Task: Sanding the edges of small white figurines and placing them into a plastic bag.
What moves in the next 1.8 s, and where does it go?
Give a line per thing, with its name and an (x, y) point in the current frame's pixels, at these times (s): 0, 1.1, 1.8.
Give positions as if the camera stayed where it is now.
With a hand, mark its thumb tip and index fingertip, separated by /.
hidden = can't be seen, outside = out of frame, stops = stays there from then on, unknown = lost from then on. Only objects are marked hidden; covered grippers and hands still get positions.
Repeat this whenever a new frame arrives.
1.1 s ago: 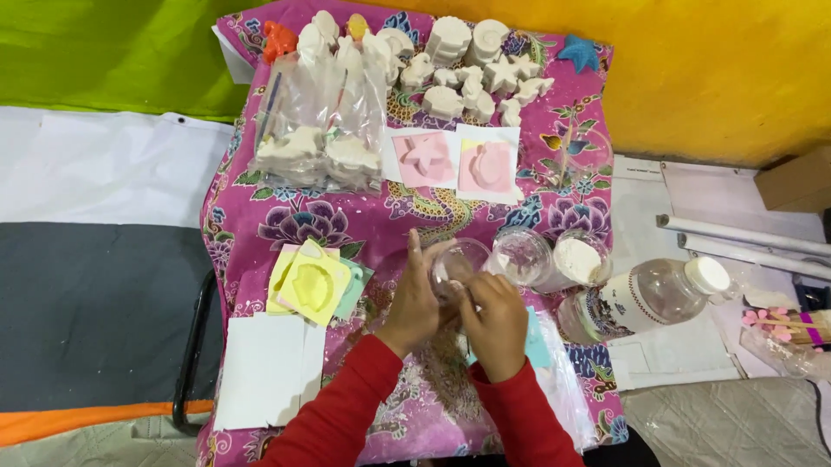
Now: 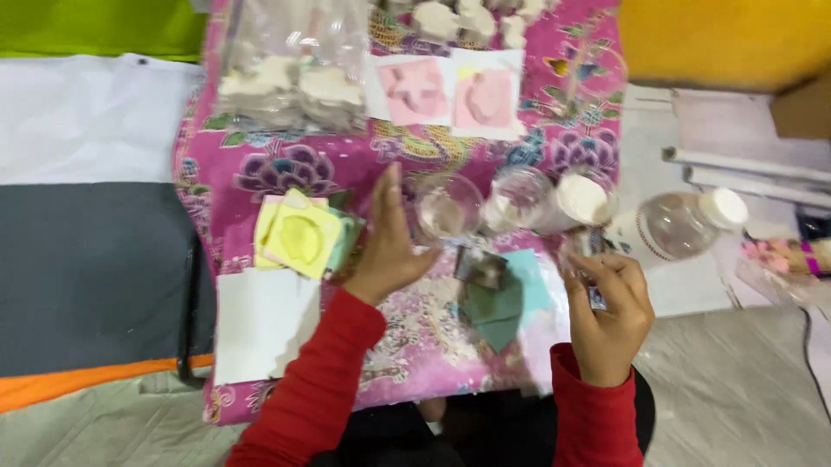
small empty clear plastic bag: (543, 309) (601, 343) (539, 295)
left hand: (442, 246)/(396, 169) (415, 228)/(357, 197) (387, 204)/(333, 185)
right hand: (570, 262)/(570, 253) (648, 341)/(650, 335) (557, 299)/(574, 285)

